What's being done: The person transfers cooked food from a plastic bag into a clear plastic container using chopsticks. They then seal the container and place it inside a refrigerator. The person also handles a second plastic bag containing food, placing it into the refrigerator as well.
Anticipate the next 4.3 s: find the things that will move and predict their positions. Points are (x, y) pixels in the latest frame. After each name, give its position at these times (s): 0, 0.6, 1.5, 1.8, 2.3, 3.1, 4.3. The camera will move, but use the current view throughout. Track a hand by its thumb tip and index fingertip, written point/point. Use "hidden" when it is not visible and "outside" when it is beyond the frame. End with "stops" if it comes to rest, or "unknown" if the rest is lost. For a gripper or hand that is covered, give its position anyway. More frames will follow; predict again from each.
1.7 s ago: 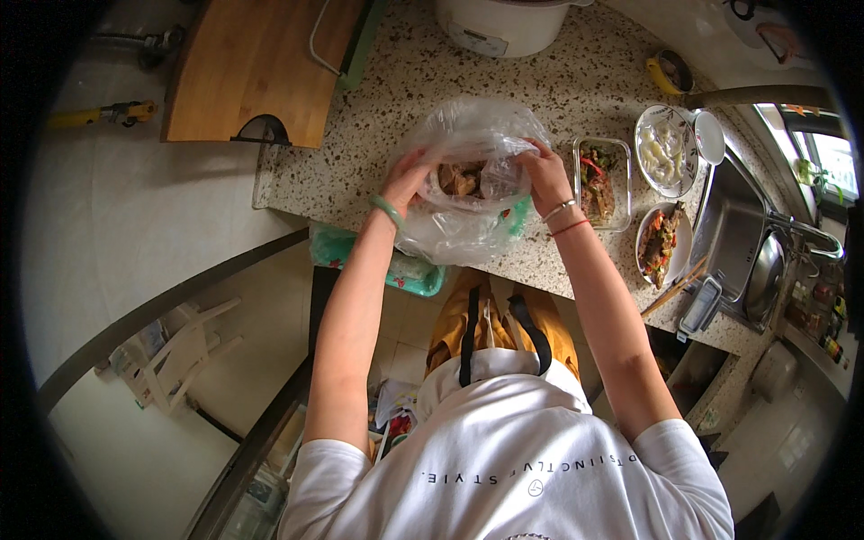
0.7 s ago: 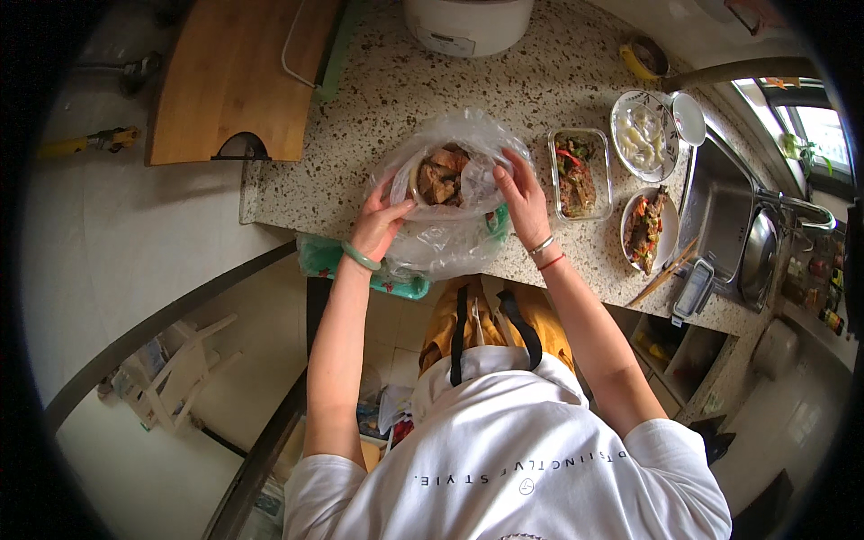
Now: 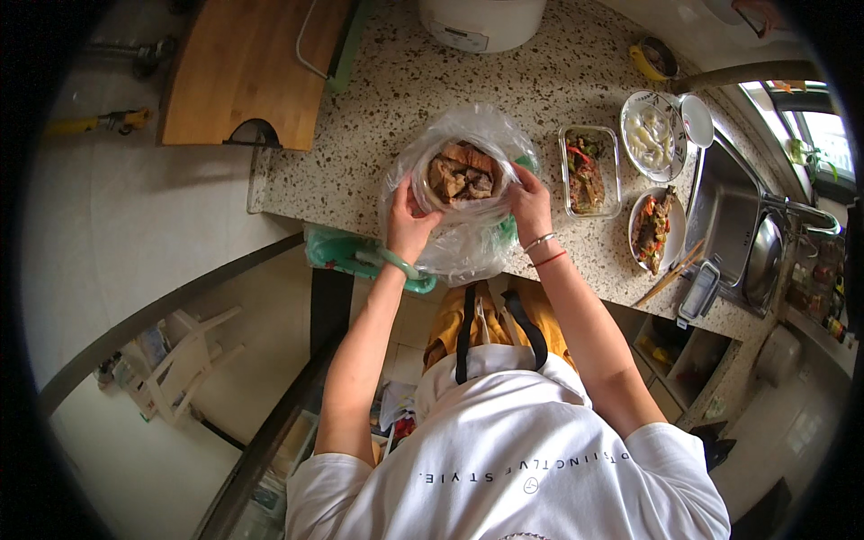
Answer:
clear plastic bag holding a bowl of meat: (463, 173) (463, 172) (460, 172) (461, 171) (459, 172) (461, 179) (476, 195)
left hand: (440, 213)/(414, 169) (424, 207)/(411, 185) (418, 168)/(414, 160) (417, 167)/(415, 164) (410, 173)/(415, 174) (413, 179)/(410, 170) (403, 190)/(408, 163)
right hand: (507, 182)/(508, 163) (510, 184)/(509, 150) (494, 139)/(494, 140) (491, 134)/(498, 141) (498, 146)/(498, 144) (498, 159)/(501, 156) (539, 155)/(536, 142)

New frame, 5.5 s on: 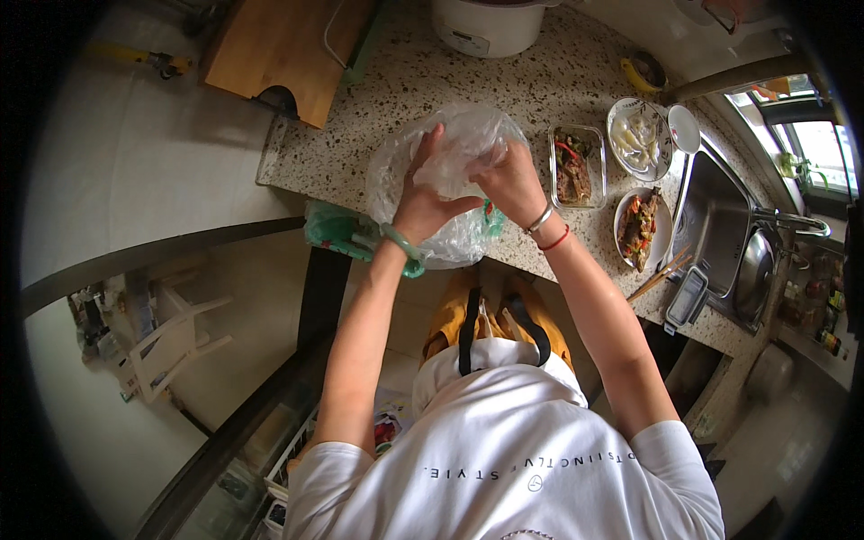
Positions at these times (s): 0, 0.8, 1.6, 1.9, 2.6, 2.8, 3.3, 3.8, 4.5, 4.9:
clear plastic bag with green print: (432, 213) (432, 213) (432, 161) (399, 150) (394, 151) (392, 153) (390, 159) (397, 191) (571, 340) (632, 426)
clear plastic bag holding a bowl of meat: (462, 155) (472, 141) (538, 122) (533, 120) (521, 134) (522, 135) (529, 142) stops
left hand: (476, 184)/(456, 133) (477, 149)/(465, 122) (453, 200)/(438, 132) (405, 180)/(391, 136) (444, 181)/(428, 150) (418, 158)/(408, 139) (348, 160)/(313, 150) (413, 223)/(411, 194) (554, 332)/(575, 284) (622, 433)/(650, 388)
right hand: (465, 166)/(464, 151) (457, 177)/(469, 144) (522, 139)/(530, 108) (529, 131)/(531, 117) (523, 154)/(536, 132) (541, 162)/(558, 149) (455, 165)/(470, 164) (408, 213)/(423, 175) (575, 324)/(569, 317) (645, 420)/(656, 408)

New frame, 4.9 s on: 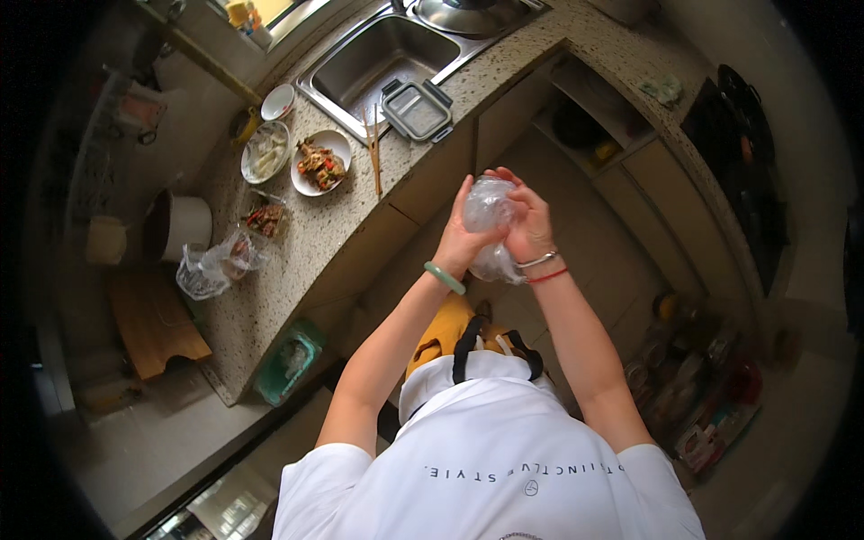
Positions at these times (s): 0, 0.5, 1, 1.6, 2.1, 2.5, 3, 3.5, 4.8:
clear plastic bag with green print: (490, 216) (606, 207) (729, 300) (757, 340) (740, 343) (714, 342) (724, 337) (734, 331) hidden
left hand: (507, 231)/(472, 176) (585, 203)/(598, 186) (702, 303)/(725, 283) (736, 338)/(733, 329) (719, 341)/(716, 341) (707, 327)/(705, 330) (704, 336)/(703, 338) (728, 321)/(724, 326) (554, 282)/(553, 259)
right hand: (511, 191)/(500, 171) (630, 219)/(615, 207) (712, 305)/(714, 301) (745, 345)/(749, 350) (736, 350)/(739, 347) (713, 343)/(712, 344) (708, 336)/(708, 341) (731, 341)/(724, 344) (596, 217)/(575, 226)

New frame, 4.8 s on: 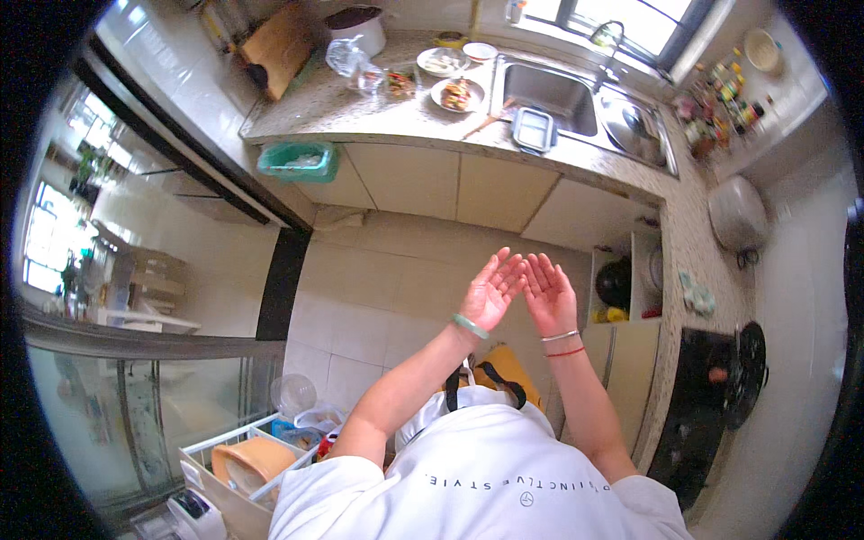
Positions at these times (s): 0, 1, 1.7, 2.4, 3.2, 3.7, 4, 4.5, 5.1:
clear plastic bag holding a bowl of meat: (358, 70) (358, 70) (349, 73) (343, 49) (349, 83) (348, 87) stops
left hand: (491, 259)/(506, 252) (351, 103)/(339, 102) (344, 81)/(344, 78) (314, 39)/(321, 44) (323, 86)/(332, 85) (319, 86)/(325, 84) (322, 88)/(330, 88) (326, 86)/(330, 92) (333, 87)/(339, 87)
right hand: (560, 266)/(541, 256) (400, 81)/(394, 86) (362, 75)/(364, 70) (348, 33)/(364, 33) (368, 79)/(363, 78) (358, 93)/(367, 93) (371, 81)/(366, 87) (357, 81)/(364, 89) (382, 86)/(376, 90)

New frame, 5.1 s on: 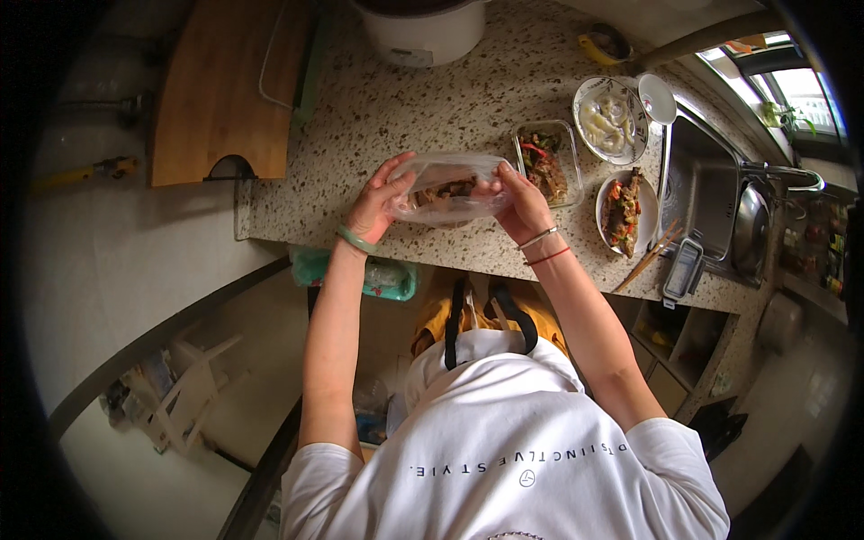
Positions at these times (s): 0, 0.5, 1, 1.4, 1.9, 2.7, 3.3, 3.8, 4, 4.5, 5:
left hand: (409, 173)/(413, 156) (409, 158)/(407, 175) (408, 166)/(406, 176) (408, 178)/(406, 175) (443, 223)/(438, 187) (380, 197)/(385, 194) (448, 184)/(495, 202) (455, 203)/(464, 225) (454, 211)/(450, 236) (431, 238)/(421, 240) (460, 263)/(438, 236)
right hand: (506, 165)/(492, 169) (472, 183)/(476, 185) (476, 164)/(474, 178) (472, 193)/(481, 181) (454, 225)/(453, 213) (449, 206)/(443, 187) (477, 275)/(466, 254) (481, 209)/(478, 239) (447, 194)/(438, 234) (429, 190)/(415, 223) (429, 189)/(417, 203)

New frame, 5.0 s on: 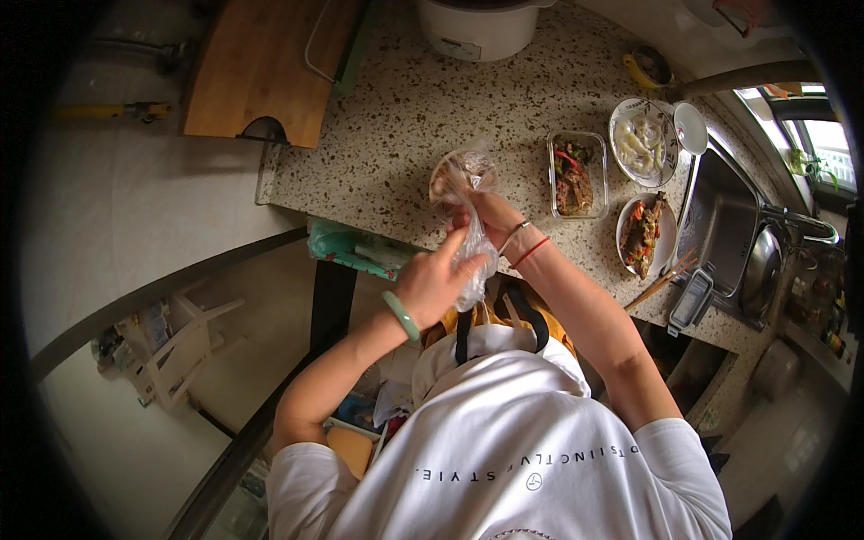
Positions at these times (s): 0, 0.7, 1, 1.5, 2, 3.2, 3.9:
clear plastic bag holding a bowl of meat: (463, 184) (466, 189) (473, 198) (476, 200) (478, 199) (470, 175) (477, 168)
left hand: (482, 257)/(463, 228) (473, 189)/(494, 206) (491, 215)/(505, 222) (493, 219)/(506, 235) (494, 212)/(510, 233) (461, 198)/(447, 201) (459, 164)/(447, 157)
right hand: (459, 180)/(445, 193) (465, 219)/(478, 231) (473, 238)/(479, 245) (472, 236)/(460, 251) (454, 292)/(442, 288) (428, 245)/(420, 264) (505, 173)/(497, 176)

